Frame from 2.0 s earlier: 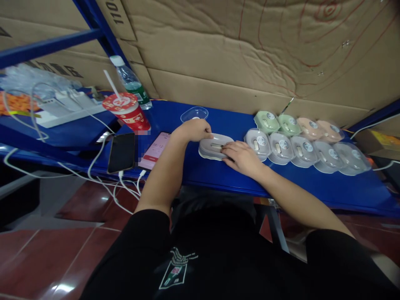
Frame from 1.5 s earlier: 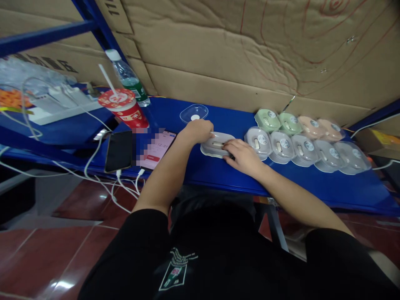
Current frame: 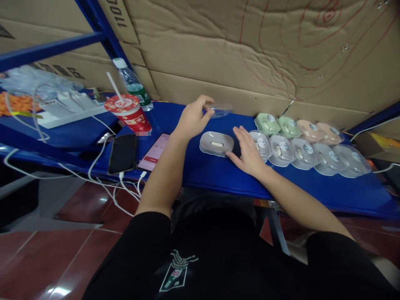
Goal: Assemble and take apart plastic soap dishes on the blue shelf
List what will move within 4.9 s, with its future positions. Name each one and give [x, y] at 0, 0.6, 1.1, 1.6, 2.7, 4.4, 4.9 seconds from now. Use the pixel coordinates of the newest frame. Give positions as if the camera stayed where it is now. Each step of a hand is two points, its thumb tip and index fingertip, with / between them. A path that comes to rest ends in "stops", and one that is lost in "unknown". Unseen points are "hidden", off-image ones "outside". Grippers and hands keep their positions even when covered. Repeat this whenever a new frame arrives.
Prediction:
clear soap dish lid: [217, 109] [227, 126] [219, 138] [217, 140] [219, 139] [204, 107] [196, 111]
grey slotted soap dish tray: [216, 143] [216, 143] [216, 145] [215, 146] [217, 145] [224, 130] [224, 130]
cream soap dish base: [215, 154] [215, 154] [215, 155] [213, 154] [216, 154] [221, 141] [221, 141]
left hand: [213, 113]/[213, 103] [220, 105]/[222, 115] [216, 126]/[216, 131] [215, 129]/[213, 132] [216, 127]/[213, 132] [211, 106]/[208, 112] [185, 103]/[191, 109]
right hand: [227, 153]/[231, 127] [237, 144]/[239, 122] [229, 150]/[226, 138] [228, 155]/[225, 143] [229, 153]/[224, 143] [230, 151]/[230, 136] [230, 151]/[229, 138]

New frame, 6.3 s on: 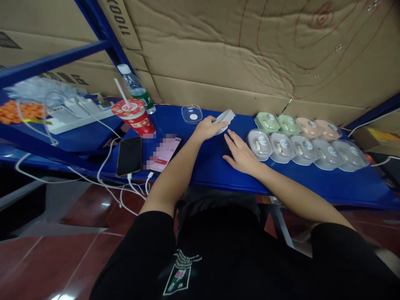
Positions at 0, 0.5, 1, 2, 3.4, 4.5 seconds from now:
grey slotted soap dish tray: [224, 120] [220, 113] [217, 110] [213, 116] stops
cream soap dish base: [225, 126] [223, 117] [226, 117] [240, 123] [228, 120] [229, 119]
left hand: [227, 124]/[218, 121] [224, 114]/[219, 119] [219, 112]/[217, 119] [212, 119]/[204, 117] [215, 125]/[204, 123] [215, 125]/[205, 121]
right hand: [224, 160]/[220, 138] [223, 119]/[227, 117] [228, 119]/[229, 126] [222, 131]/[223, 124] [222, 132]/[226, 128] [218, 136]/[229, 120]

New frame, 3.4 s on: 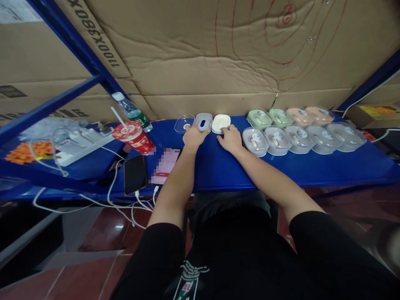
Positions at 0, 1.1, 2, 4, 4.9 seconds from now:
clear soap dish lid: [255, 139] [255, 139] [230, 137] hidden [185, 122]
grey slotted soap dish tray: [255, 143] [255, 143] [230, 142] stops
left hand: [210, 131]/[199, 130] [210, 130]/[200, 128] [216, 125]/[214, 121] unknown
right hand: [218, 136]/[221, 131] [214, 140]/[222, 123] [222, 146]/[224, 128] [220, 136]/[223, 127] [222, 148]/[223, 133]

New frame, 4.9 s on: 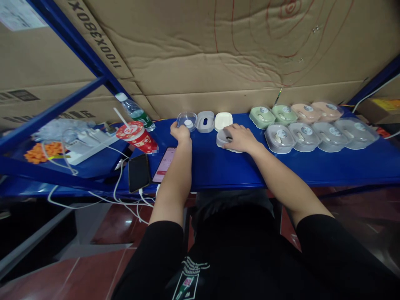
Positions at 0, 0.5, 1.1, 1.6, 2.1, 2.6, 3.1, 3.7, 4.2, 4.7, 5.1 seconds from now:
grey slotted soap dish tray: [229, 139] [236, 115] [209, 107] [203, 117] stops
cream soap dish base: [230, 149] [230, 149] [230, 143] [228, 144] [228, 116] [220, 119] stops
clear soap dish lid: [262, 115] [262, 115] [262, 115] [262, 115] [262, 115] [262, 115] [253, 115] [244, 103] [209, 107] [180, 114] [183, 119]
green slotted soap dish tray: [262, 118] [262, 118] [262, 118] [262, 118] [262, 118] [262, 118] [253, 119] [244, 122] [244, 122] [244, 119] [247, 120]
left hand: [182, 128]/[176, 121] [203, 115]/[202, 112] [209, 124]/[213, 122] [206, 128]/[208, 126] [207, 128]/[208, 126] [208, 129]/[207, 125] [210, 127]/[208, 123] [214, 121]/[208, 110] [195, 112]/[192, 107] [178, 118]/[175, 119] [180, 119]/[176, 120]
right hand: [223, 147]/[224, 132] [229, 111]/[235, 103] [230, 134]/[232, 131] [237, 138]/[235, 139] [238, 121]/[237, 123] [232, 120]/[233, 117] [240, 123]/[247, 111] [241, 104]/[243, 100] [240, 104]/[237, 106] [236, 119]/[243, 111] [241, 121]/[249, 113]

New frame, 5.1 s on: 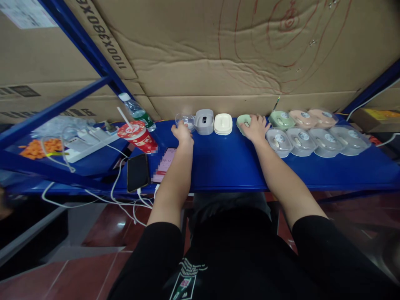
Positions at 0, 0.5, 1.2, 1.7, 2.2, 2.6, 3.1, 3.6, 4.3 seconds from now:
green slotted soap dish tray: [246, 124] [247, 119] [240, 111] [238, 111] [237, 110] [215, 98] [203, 116] stops
cream soap dish base: hidden hidden [231, 111] [224, 120] stops
clear soap dish lid: [279, 141] [279, 141] [279, 141] [279, 141] [279, 141] [279, 141] [264, 135] [258, 130] [206, 96]
grey slotted soap dish tray: [279, 145] [279, 145] [279, 145] [279, 145] [279, 145] [279, 145] [262, 139] [258, 135] [255, 135]
left hand: [182, 121]/[177, 122] [187, 114]/[181, 110] [231, 130]/[229, 131] [221, 129]/[223, 127] [233, 132]/[231, 123] [213, 122]/[216, 119] [205, 125]/[208, 119] [213, 122]/[211, 115] [207, 118]/[209, 115]
right hand: [240, 125]/[248, 118] [243, 120]/[249, 115] [242, 109]/[237, 109] unknown

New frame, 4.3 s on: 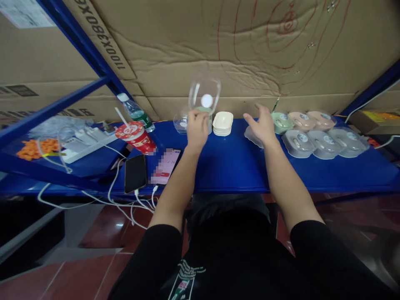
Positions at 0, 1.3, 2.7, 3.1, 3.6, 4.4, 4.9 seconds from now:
clear soap dish lid: [205, 97] [182, 120] stops
grey slotted soap dish tray: [254, 136] [242, 114] [202, 114] stops
cream soap dish base: hidden [245, 139] [223, 118] stops
clear soap dish lid: [282, 121] [282, 121] [282, 121] [282, 121] [282, 121] [260, 122] [253, 107]
green slotted soap dish tray: [281, 124] [281, 124] [281, 124] [281, 124] [281, 124] [258, 127] [252, 133]
left hand: [206, 119]/[209, 116] [237, 135]/[236, 133] [206, 125]/[199, 114] [205, 120]/[198, 116] [206, 122]/[195, 113] [206, 122]/[195, 113] [214, 122]/[206, 112]

